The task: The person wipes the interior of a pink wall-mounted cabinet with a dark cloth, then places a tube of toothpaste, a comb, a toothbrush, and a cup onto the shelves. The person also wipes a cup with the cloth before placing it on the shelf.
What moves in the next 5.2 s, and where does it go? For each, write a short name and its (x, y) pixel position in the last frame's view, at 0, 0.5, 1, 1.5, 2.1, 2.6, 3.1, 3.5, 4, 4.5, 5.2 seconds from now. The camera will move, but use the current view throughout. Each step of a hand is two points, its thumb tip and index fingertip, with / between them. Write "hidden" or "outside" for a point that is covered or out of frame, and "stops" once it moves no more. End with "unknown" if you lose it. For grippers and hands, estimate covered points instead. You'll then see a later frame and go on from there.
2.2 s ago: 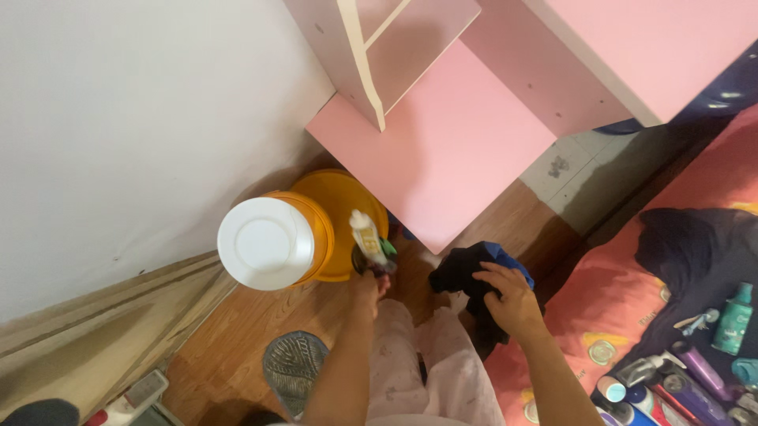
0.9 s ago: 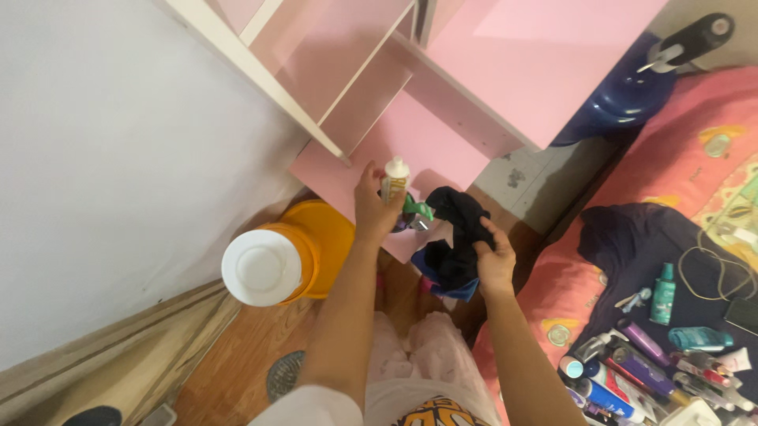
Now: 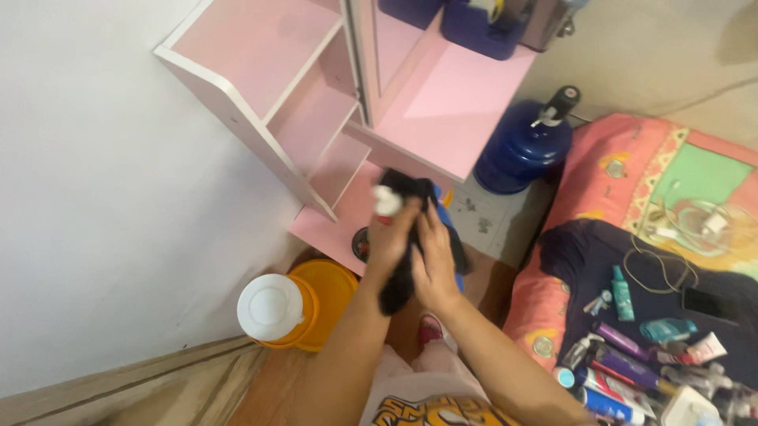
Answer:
black and blue cloth: (412, 231) (440, 311) (445, 290) (449, 264) (463, 249) (451, 220) (469, 237) (452, 244) (451, 231) (450, 239) (443, 235)
white and red toothpaste tube: (386, 204) (413, 224) (433, 188) (385, 211) (385, 218) (444, 268) (427, 254) (430, 149) (437, 119) stops
green comb: (378, 229) (378, 229) (378, 229) (378, 229) (378, 229) (378, 229) (378, 229) (378, 229) (377, 215) (375, 202) (437, 184)
left hand: (406, 200)/(403, 191) (426, 197)/(424, 192) (445, 210)/(430, 192) (404, 222)/(406, 212) (408, 230)/(397, 210) (460, 254)/(463, 261) (428, 223)/(437, 233) (440, 167)/(428, 128) (422, 130)/(423, 107) (382, 207)/(384, 199) (401, 209)/(395, 206)
right hand: (418, 249)/(425, 220) (451, 279)/(436, 256) (449, 242)/(441, 230) (467, 248)/(464, 232) (473, 240)/(472, 223) (460, 198)/(450, 193) (494, 205)/(487, 206) (473, 216)/(471, 214) (471, 211)/(470, 209) (469, 217)/(469, 215) (473, 220)/(467, 216)

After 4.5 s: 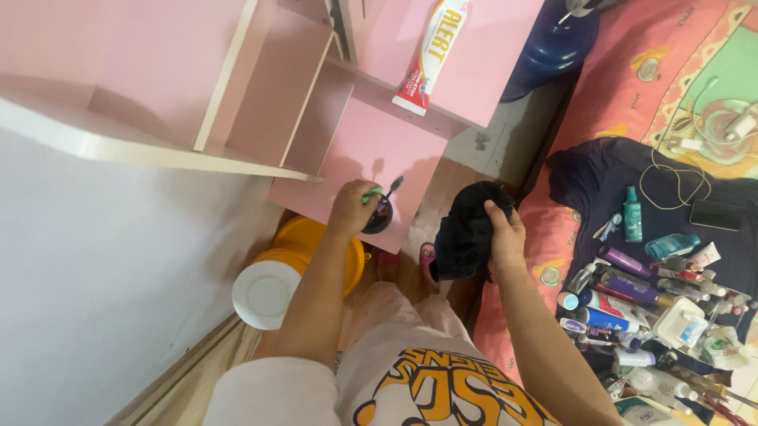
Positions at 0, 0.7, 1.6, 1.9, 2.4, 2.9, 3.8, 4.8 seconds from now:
black and blue cloth: (468, 231) (461, 235) (528, 232) (517, 211) (485, 246) (509, 236) (483, 245) (489, 248)
green comb: (371, 195) (449, 176) (469, 190) (477, 210) (473, 215) (483, 50) (473, 52) (473, 52)
purple toothbrush: (390, 193) (390, 193) (390, 193) (390, 193) (390, 193) (390, 190) (391, 183) outside
left hand: (380, 197)/(381, 186) (408, 215)/(399, 211) (462, 243)/(475, 242) (471, 252)/(469, 258) (454, 233)/(449, 253) (482, 94)/(475, 48) (391, 195)/(386, 190) (420, 45)/(418, 12)
right hand: (491, 205)/(489, 196) (499, 217)/(489, 208) (546, 223)/(560, 205) (521, 221)/(527, 194) (542, 221)/(534, 209) (542, 228)/(531, 215) (507, 231)/(500, 222) (514, 239)/(504, 231)

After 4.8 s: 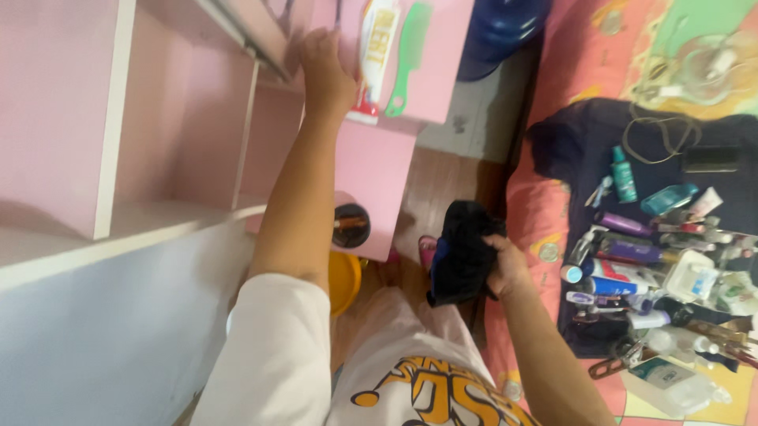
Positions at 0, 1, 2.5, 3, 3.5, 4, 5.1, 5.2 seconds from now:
black and blue cloth: (463, 252) (437, 266) (436, 302) (466, 299) (457, 295) (462, 290) (461, 289) (471, 295)
black mesh cup: (349, 225) (340, 228) (403, 268) (433, 256) (432, 244) (457, 243) stops
purple toothbrush: (338, 14) (338, 65) stops
orange lighter: (348, 222) hidden hidden hidden (406, 238) (350, 190) (355, 198) (364, 208)
left hand: (349, 66)/(337, 34) (349, 222)/(348, 226) (439, 274)/(432, 274) (432, 292)/(422, 277) (389, 263)/(388, 258) (335, 217)/(340, 214) (372, 226)/(367, 222) (415, 274)/(417, 272)
right hand: (485, 240)/(475, 232) (449, 251)/(446, 238) (438, 242)/(412, 245) (473, 240)/(436, 240) (478, 229)/(438, 228) (494, 218)/(454, 216) stops

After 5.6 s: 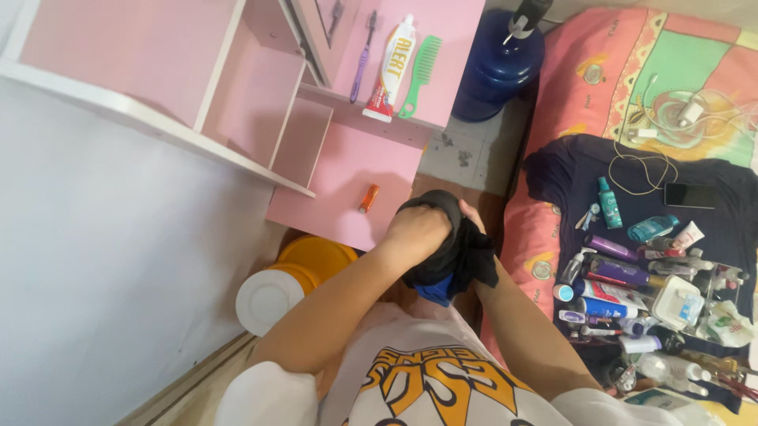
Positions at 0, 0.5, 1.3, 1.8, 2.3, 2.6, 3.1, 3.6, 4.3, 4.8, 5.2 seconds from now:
black and blue cloth: (456, 263) (451, 270) (449, 262) (446, 262) (459, 268) (460, 264) (468, 269) (468, 285) outside outside outside
black mesh cup: (434, 222) (427, 224) (425, 218) (424, 218) (446, 227) (454, 223) (450, 227) (425, 253) outside outside outside
small round orange-brown trinket: hidden hidden hidden (398, 211) (380, 218) (372, 221) (360, 225) stops
left hand: (439, 230)/(440, 230) (432, 235)/(431, 237) (423, 224)/(423, 226) (385, 212)/(391, 204) (343, 214)/(340, 217) (344, 210)/(343, 209) (400, 222)/(399, 218) (443, 265)/(438, 260) outside outside outside
right hand: (462, 197)/(431, 198) (457, 204)/(429, 208) (459, 201)/(428, 202) (457, 195)/(423, 194) (481, 201)/(449, 199) (487, 204)/(456, 202) (481, 200)/(450, 201) (450, 229)/(425, 236) outside outside outside

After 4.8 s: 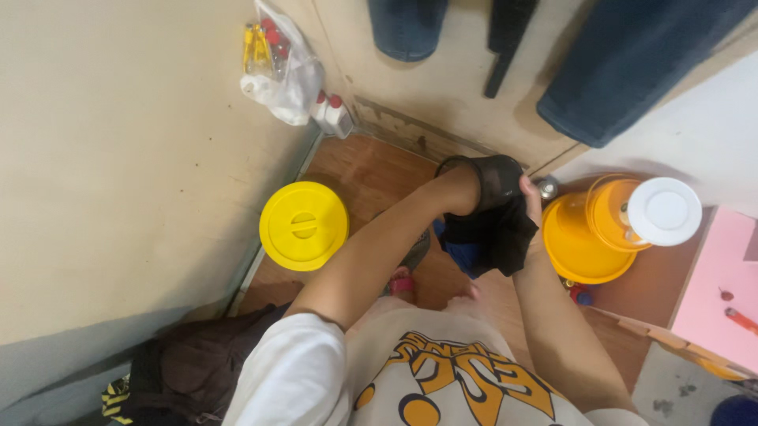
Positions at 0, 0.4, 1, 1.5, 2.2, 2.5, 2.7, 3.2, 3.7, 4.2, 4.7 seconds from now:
black and blue cloth: (488, 239) (456, 201) (451, 213) (462, 242) (594, 332) (755, 393) (744, 390) (586, 373) (626, 341) (601, 364) (610, 345)
black mesh cup: (488, 182) (447, 143) (458, 164) (486, 177) (547, 291) (586, 301) (632, 316) (644, 344) (656, 309) (659, 334) (690, 301)
left hand: (507, 194)/(510, 188) (379, 138)/(381, 124) (263, 76)/(256, 80) (462, 178)/(507, 109) (534, 312)/(590, 278) (565, 323)/(611, 288) (608, 336)/(663, 302) (611, 349)/(697, 347) (633, 325)/(709, 312) (639, 325)/(709, 335) (726, 295)/(739, 257)
right hand: (526, 177)/(499, 162) (481, 133)/(453, 126) (477, 149)/(456, 147) (511, 185)/(493, 177) (634, 337)/(652, 328) outside (740, 406)/outside (585, 345)/(582, 327) (626, 344)/(699, 322) (634, 349)/(637, 323) (698, 361)/(678, 335)

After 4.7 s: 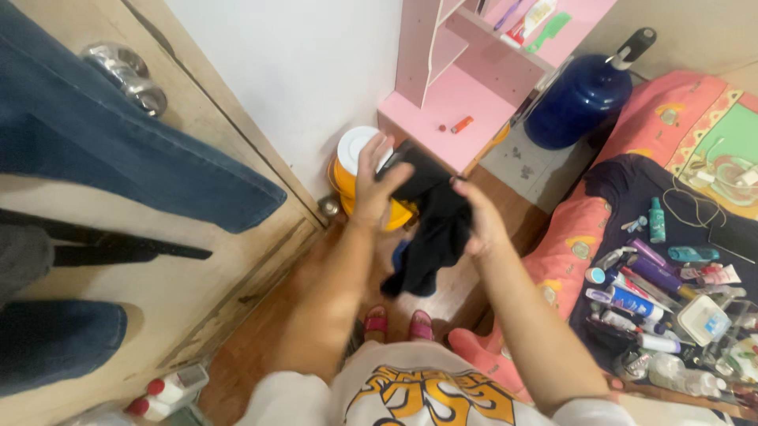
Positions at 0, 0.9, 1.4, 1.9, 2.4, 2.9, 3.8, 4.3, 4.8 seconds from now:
black and blue cloth: (434, 237) (394, 258) (369, 267) (388, 252) (407, 234) (384, 258) (460, 204) (396, 253) (404, 246)
black mesh cup: (410, 173) (393, 167) (348, 199) (351, 196) (353, 203) (347, 190) (341, 166) (352, 183) (275, 182)
left hand: (405, 163)/(382, 130) (368, 153)/(395, 146) (316, 194)/(343, 178) (317, 192)/(331, 179) (331, 187)/(325, 177) (339, 178)/(326, 163) (356, 152)/(303, 144) (377, 195)/(326, 170) (300, 182)/(260, 186)
right hand: (459, 184)/(440, 180) (412, 206)/(405, 179) (374, 235)/(365, 203) (372, 237)/(357, 218) (380, 243)/(358, 213) (376, 237)/(360, 213) (378, 234)/(361, 217) (413, 235)/(401, 204) (406, 243)/(393, 217)

